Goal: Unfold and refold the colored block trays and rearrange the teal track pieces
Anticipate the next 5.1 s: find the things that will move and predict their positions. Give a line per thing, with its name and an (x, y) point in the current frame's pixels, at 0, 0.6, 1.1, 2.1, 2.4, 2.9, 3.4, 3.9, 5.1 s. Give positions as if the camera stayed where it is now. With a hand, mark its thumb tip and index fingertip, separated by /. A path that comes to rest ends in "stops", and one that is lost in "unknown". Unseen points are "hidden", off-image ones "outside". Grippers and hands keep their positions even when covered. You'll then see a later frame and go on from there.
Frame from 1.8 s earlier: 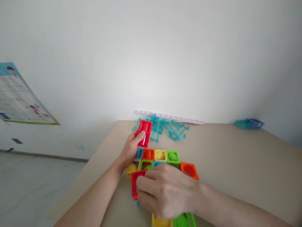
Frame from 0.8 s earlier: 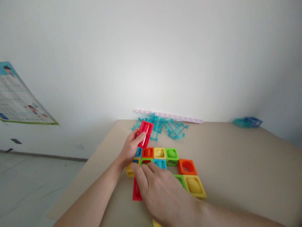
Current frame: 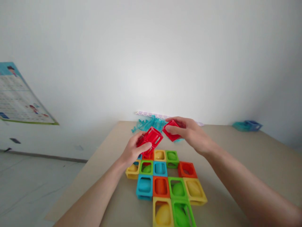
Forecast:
red double block: (150, 139) (150, 143) (151, 144) (149, 146) (148, 141) (149, 141) (152, 144) (150, 140) (152, 143)
red cube block: (173, 131) (169, 133) (170, 136) (167, 135) (169, 135) (170, 131) (176, 132) (169, 130) (172, 132)
left hand: (151, 143)/(151, 136) (152, 149)/(152, 135) (155, 151)/(155, 138) (151, 148)/(152, 139) (152, 146)/(150, 134) (152, 149)/(150, 133) (153, 152)/(153, 135) (153, 149)/(151, 134) (152, 149)/(152, 135)
right hand: (165, 127)/(164, 126) (166, 135)/(160, 125) (164, 130)/(159, 124) (170, 140)/(162, 130) (167, 137)/(162, 122) (170, 138)/(162, 113) (173, 131)/(160, 127) (168, 120)/(164, 130) (162, 143)/(161, 127)

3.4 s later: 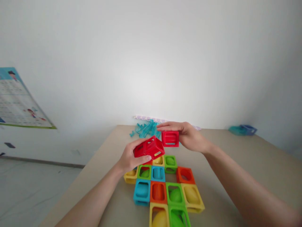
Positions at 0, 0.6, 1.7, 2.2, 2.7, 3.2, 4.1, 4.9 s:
red double block: (149, 149) (146, 145) (147, 148) (224, 155) (227, 155) (227, 157) (228, 157) (234, 158)
red cube block: (170, 138) (164, 136) (166, 138) (249, 161) (260, 159) (261, 160) (264, 163) (255, 160)
left hand: (150, 157)/(150, 140) (150, 154)/(148, 138) (149, 153)/(150, 140) (145, 146)/(149, 139) (144, 146)/(150, 139) (146, 147)/(150, 141) (144, 144)/(146, 144) (148, 154)/(145, 160)
right hand: (169, 136)/(157, 132) (165, 126)/(161, 135) (158, 148)/(158, 132) (247, 164)/(246, 160) (217, 155)/(218, 148) (223, 157)/(223, 150) (225, 154)/(226, 147) (175, 223)/(176, 214)

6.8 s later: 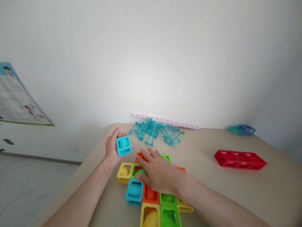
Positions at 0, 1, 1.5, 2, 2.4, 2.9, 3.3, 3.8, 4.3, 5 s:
light blue cube block: (124, 146) (136, 148) (141, 143) (138, 139) (137, 141) (136, 142) (140, 144) (142, 146) (142, 145) (135, 139)
light blue cube block: (135, 190) (136, 171) (153, 151) (151, 145) (150, 142) (148, 142) (152, 146) (154, 149) (154, 147) (148, 143)
light blue cube block: (153, 173) (153, 173) (153, 173) (153, 173) (153, 173) (153, 173) (152, 173) (150, 172) (145, 173) (161, 145)
left hand: (121, 128)/(120, 142) (134, 133)/(138, 147) (143, 150)/(145, 142) (144, 148)/(145, 141) (145, 149)/(146, 140) (145, 150)/(147, 142) (148, 153)/(148, 146) (148, 155)/(149, 149) (149, 155)/(150, 150) (142, 147)/(142, 144)
right hand: (137, 176)/(137, 157) (141, 156)/(142, 164) (152, 139)/(156, 146) (153, 141)/(152, 138) (151, 138)/(154, 137) (151, 139)/(153, 137) (152, 173)/(160, 172) (145, 181)/(157, 174) (149, 171)/(153, 177) (163, 141)/(162, 139)

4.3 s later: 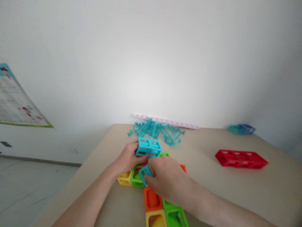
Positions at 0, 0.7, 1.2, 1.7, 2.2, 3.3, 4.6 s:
light blue cube block: (143, 146) (135, 140) (134, 139) (135, 136) (137, 140) (240, 183) (251, 187)
light blue cube block: (155, 148) (149, 143) (147, 141) (149, 140) (151, 143) hidden (270, 188)
light blue cube block: (146, 175) (162, 146) (160, 145) (161, 143) (160, 148) (300, 194) (291, 189)
orange cube block: (183, 168) (183, 168) (183, 168) (183, 168) (183, 168) (183, 168) (179, 174)
left hand: (150, 156)/(151, 151) (143, 147)/(143, 145) (141, 144)/(142, 142) (143, 147)/(141, 136) (143, 150)/(141, 141) (137, 145)/(139, 149) (148, 157)/(153, 156)
right hand: (150, 173)/(155, 178) (164, 141)/(164, 139) (150, 151)/(148, 136) (152, 149)/(150, 132) (152, 152)/(147, 133) (233, 166)/(229, 152) (170, 171)/(165, 156)

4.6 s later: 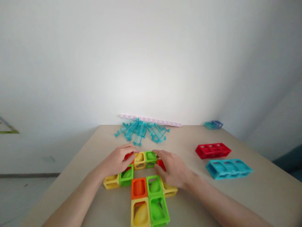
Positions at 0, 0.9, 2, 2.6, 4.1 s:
orange cube block: (161, 165) (166, 168) (170, 161) (137, 155) (128, 153)
orange cube block: (139, 187) (139, 187) (139, 187) (139, 187) (145, 162)
left hand: (135, 155)/(140, 154) (136, 164)/(144, 157) (137, 162)/(143, 155) (137, 165)/(140, 139) (126, 157)/(131, 153)
right hand: (156, 165)/(151, 153) (158, 158)/(158, 155) (168, 167)/(170, 157) (138, 164)/(143, 163) (146, 170)/(154, 172)

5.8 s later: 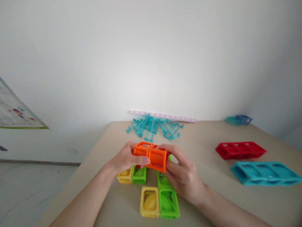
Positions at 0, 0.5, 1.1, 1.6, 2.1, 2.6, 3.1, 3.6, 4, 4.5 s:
orange cube block: (142, 153) (143, 153) (140, 147) (128, 133) (120, 131) (129, 134) (130, 134) (130, 139) (129, 139) (135, 140)
orange cube block: (158, 159) (160, 153) (156, 152) (140, 128) (134, 125) (142, 131) (144, 131) (143, 137) (142, 140) (146, 140)
orange cube block: hidden hidden hidden (140, 157) (146, 140) (155, 127) (157, 129) (157, 137) (157, 141) hidden
left hand: (150, 161)/(148, 161) (152, 164)/(152, 157) (147, 155)/(147, 150) (138, 134)/(136, 134) (131, 130)/(129, 128) (139, 139)/(139, 136) (140, 140)/(142, 134) (138, 141)/(141, 135) (137, 139)/(140, 133) (139, 139)/(144, 137)
right hand: (163, 164)/(157, 167) (165, 163)/(158, 160) (167, 160)/(159, 158) (139, 161)/(143, 158) (145, 141)/(149, 144) (151, 133)/(158, 129) (152, 139)/(153, 120) (155, 143)/(148, 132) (152, 146)/(146, 136) (156, 140)/(144, 130)

